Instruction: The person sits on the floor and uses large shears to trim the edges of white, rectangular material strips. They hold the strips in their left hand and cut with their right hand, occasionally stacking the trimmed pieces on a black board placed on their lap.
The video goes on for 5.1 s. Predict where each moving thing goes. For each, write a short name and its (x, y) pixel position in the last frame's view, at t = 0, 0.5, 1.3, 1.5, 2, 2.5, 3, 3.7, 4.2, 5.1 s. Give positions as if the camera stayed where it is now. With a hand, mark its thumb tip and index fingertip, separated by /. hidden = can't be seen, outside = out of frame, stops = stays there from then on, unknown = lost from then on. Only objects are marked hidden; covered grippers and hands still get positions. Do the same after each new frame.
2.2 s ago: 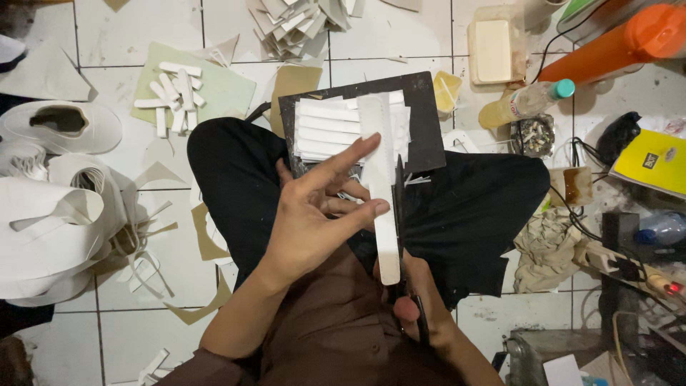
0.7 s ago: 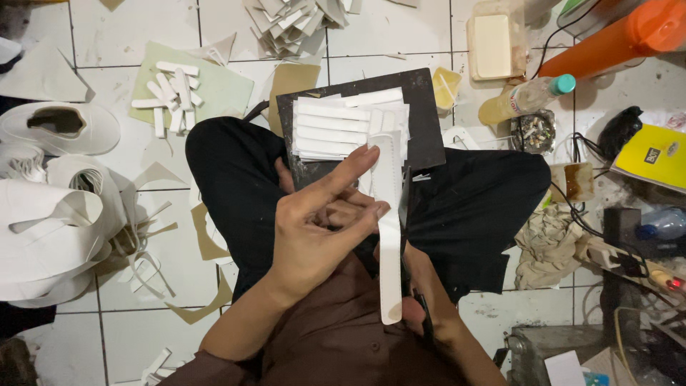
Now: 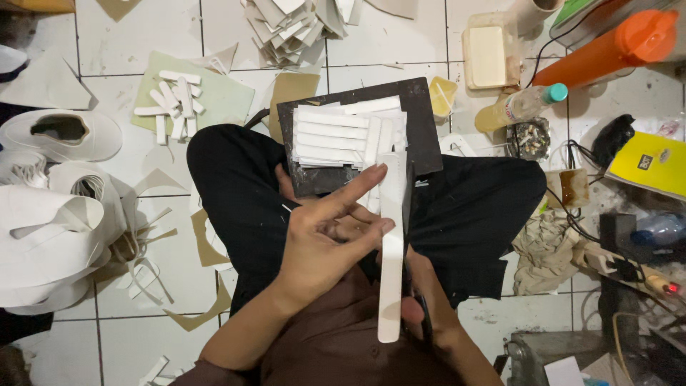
large black shears: (411, 263) (416, 262) (403, 252) (400, 251) (403, 254) (408, 269) (436, 192) (466, 195) (461, 205) (421, 142)
narrow white strip: (392, 244) (396, 265) (367, 243) (372, 232) (363, 221) (344, 222) (367, 236) (372, 214) (354, 217) (84, 358)
left hand: (389, 231)/(381, 178) (395, 248)/(390, 196) (391, 216)/(388, 222) (388, 217)/(382, 226) (388, 217)/(386, 224) (374, 230)/(373, 236) (372, 217)/(361, 236) (326, 231)/(341, 250) (344, 211)/(365, 211) (84, 354)/(71, 364)
right hand: (386, 269)/(379, 271) (401, 272)/(356, 219) (419, 315)/(387, 284) (379, 283)/(393, 282) (422, 318)/(391, 290) (438, 325)/(386, 288) (375, 259)/(392, 224) (385, 216)/(419, 205) (368, 246)/(404, 232) (392, 173)/(410, 171)

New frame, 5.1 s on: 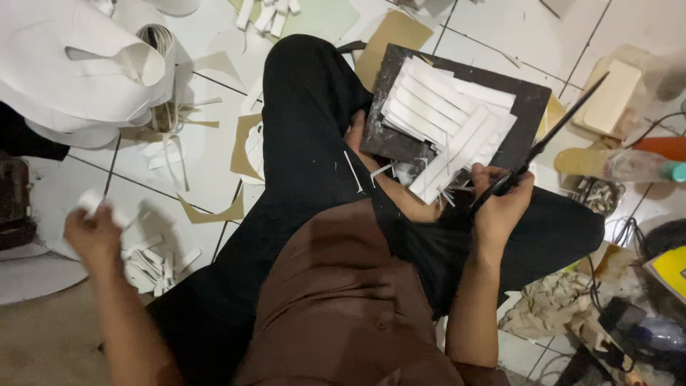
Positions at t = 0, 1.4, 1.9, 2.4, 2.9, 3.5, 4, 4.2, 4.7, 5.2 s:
large black shears: (531, 155) (517, 221) (526, 139) (562, 202) (616, 260) (459, 272) (469, 276) (474, 278) (475, 279) (464, 281)
white stitched strip piece: (461, 153) (468, 147) (466, 135) (469, 203) (495, 146) (487, 127) (502, 137) (505, 144) (506, 145) (498, 123)
left hand: (103, 205)/(87, 209) (457, 183)/(446, 153) (466, 170)/(465, 136) (466, 219)/(468, 206) (432, 126)/(451, 143) (489, 221)/(527, 166) (499, 237)/(541, 182) (510, 243)/(548, 185) (504, 246)/(544, 191) (499, 207)/(530, 139)
right hand: (481, 172)/(501, 179) (484, 227)/(505, 240) (484, 153)/(513, 161) (488, 223)/(529, 218) (535, 222)/(547, 247) (457, 311)/(424, 253) (493, 341)/(425, 283) (491, 340)/(428, 287) (493, 346)/(434, 292) (476, 341)/(433, 304)

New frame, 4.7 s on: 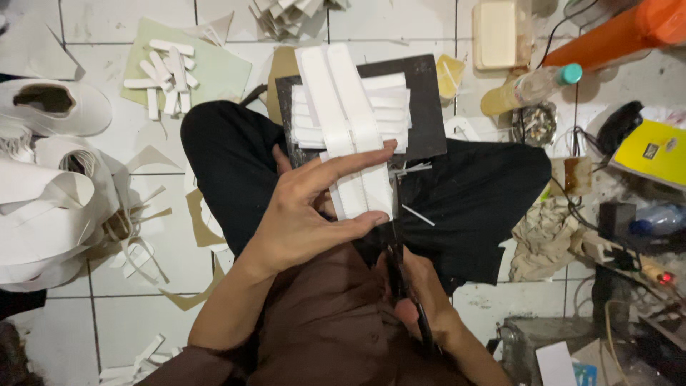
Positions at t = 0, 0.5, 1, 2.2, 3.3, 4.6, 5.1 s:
large black shears: (399, 257) (392, 263) (399, 260) (401, 261) (410, 256) (409, 252) (415, 253)
white stitched strip piece: (349, 134) (328, 121) (351, 145) (356, 186) (374, 219) (375, 254) (381, 263)
left hand: (386, 221)/(386, 161) (359, 191)/(348, 124) (375, 219)/(366, 152) (371, 210)/(359, 143) (382, 229)/(380, 172) (392, 235)/(386, 170) (397, 243)/(389, 164)
right hand: (417, 315)/(380, 283) (405, 317)/(384, 294) (408, 318)/(386, 296) (407, 318)/(359, 245) (376, 265)/(363, 240) (413, 308)/(364, 258) (415, 310)/(377, 269)

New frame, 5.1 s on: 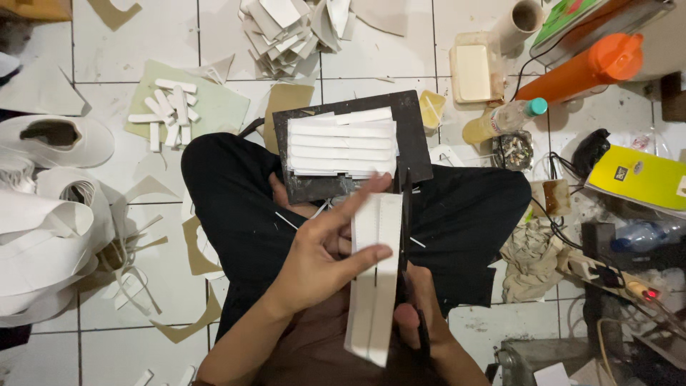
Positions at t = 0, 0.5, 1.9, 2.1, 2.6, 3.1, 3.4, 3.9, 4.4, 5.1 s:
large black shears: (405, 268) (404, 258) (417, 250) (394, 239) (396, 240) (401, 246) (403, 249) (397, 247) (394, 249) (394, 256)
white stitched strip piece: (374, 277) (364, 242) (372, 144) (370, 136) (377, 128) (385, 134) (391, 136) (383, 134) (380, 140) (379, 158)
left hand: (388, 257)/(378, 187) (388, 217)/(381, 224) (350, 149)/(327, 123) (387, 183)/(368, 155) (386, 197)/(374, 157) (392, 209)/(383, 165) (395, 215)/(390, 166) (382, 198)/(369, 137) (381, 210)/(375, 150) (377, 199)/(373, 148)
right hand: (407, 319)/(371, 286) (425, 320)/(389, 288) (442, 299)/(392, 285) (407, 297)/(374, 279) (418, 291)/(377, 271) (431, 305)/(379, 278) (430, 307)/(376, 277) (422, 312)/(388, 293) (414, 308)/(386, 291) (411, 311)/(381, 289)

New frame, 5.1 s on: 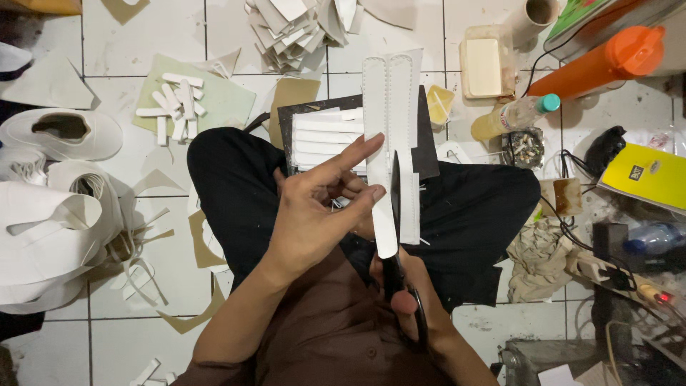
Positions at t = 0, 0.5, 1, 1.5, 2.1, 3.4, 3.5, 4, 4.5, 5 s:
large black shears: (397, 255) (400, 253) (394, 256) (403, 249) (404, 248) (405, 245) (399, 247) (397, 238) (397, 237) (400, 249)
white stitched strip piece: (383, 155) (386, 164) (371, 167) (386, 200) (386, 211) (388, 242) (385, 229) (375, 243) (377, 207) (369, 220)
left hand: (379, 197)/(377, 145) (383, 205)/(381, 151) (365, 183)/(361, 138) (384, 209)/(376, 157) (387, 219)/(381, 163) (391, 222)/(385, 159) (387, 196)/(376, 176) (388, 206)/(370, 219) (388, 207)/(390, 211) (390, 221)/(388, 227)
right hand: (412, 312)/(383, 288) (414, 308)/(389, 293) (414, 306)/(384, 291) (379, 272)/(376, 262) (385, 271)/(360, 240) (418, 304)/(365, 239) (411, 307)/(362, 233) (419, 302)/(371, 271) (399, 279)/(364, 248) (425, 311)/(377, 284)

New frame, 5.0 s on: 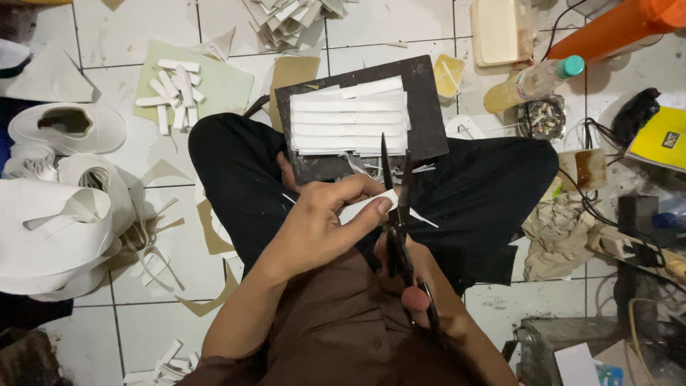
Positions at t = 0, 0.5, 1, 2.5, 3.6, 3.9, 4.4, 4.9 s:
large black shears: (400, 236) (399, 255) (417, 207) (449, 157) (390, 106) (387, 113) (388, 104) (564, 141)
white stitched strip piece: (364, 208) (348, 209) (355, 228) (361, 217) hidden hidden hidden hidden
narrow white strip: (414, 179) (414, 179) (414, 179) (414, 179) (414, 179) (359, 170) (383, 146) (496, 121)
left hand: (386, 208)/(385, 215) (374, 219)/(372, 223) (351, 219)/(358, 210) (347, 225)/(370, 209) (181, 333)/(150, 326) (314, 160)/(316, 137) (369, 152)/(364, 137) (336, 152)/(352, 168)
right hand: (425, 303)/(379, 271) (429, 309)/(392, 293) (390, 270)/(395, 238) (373, 220)/(406, 198) (386, 148)/(407, 126) (388, 144)/(405, 108) (391, 138)/(405, 109) (488, 158)/(542, 153)

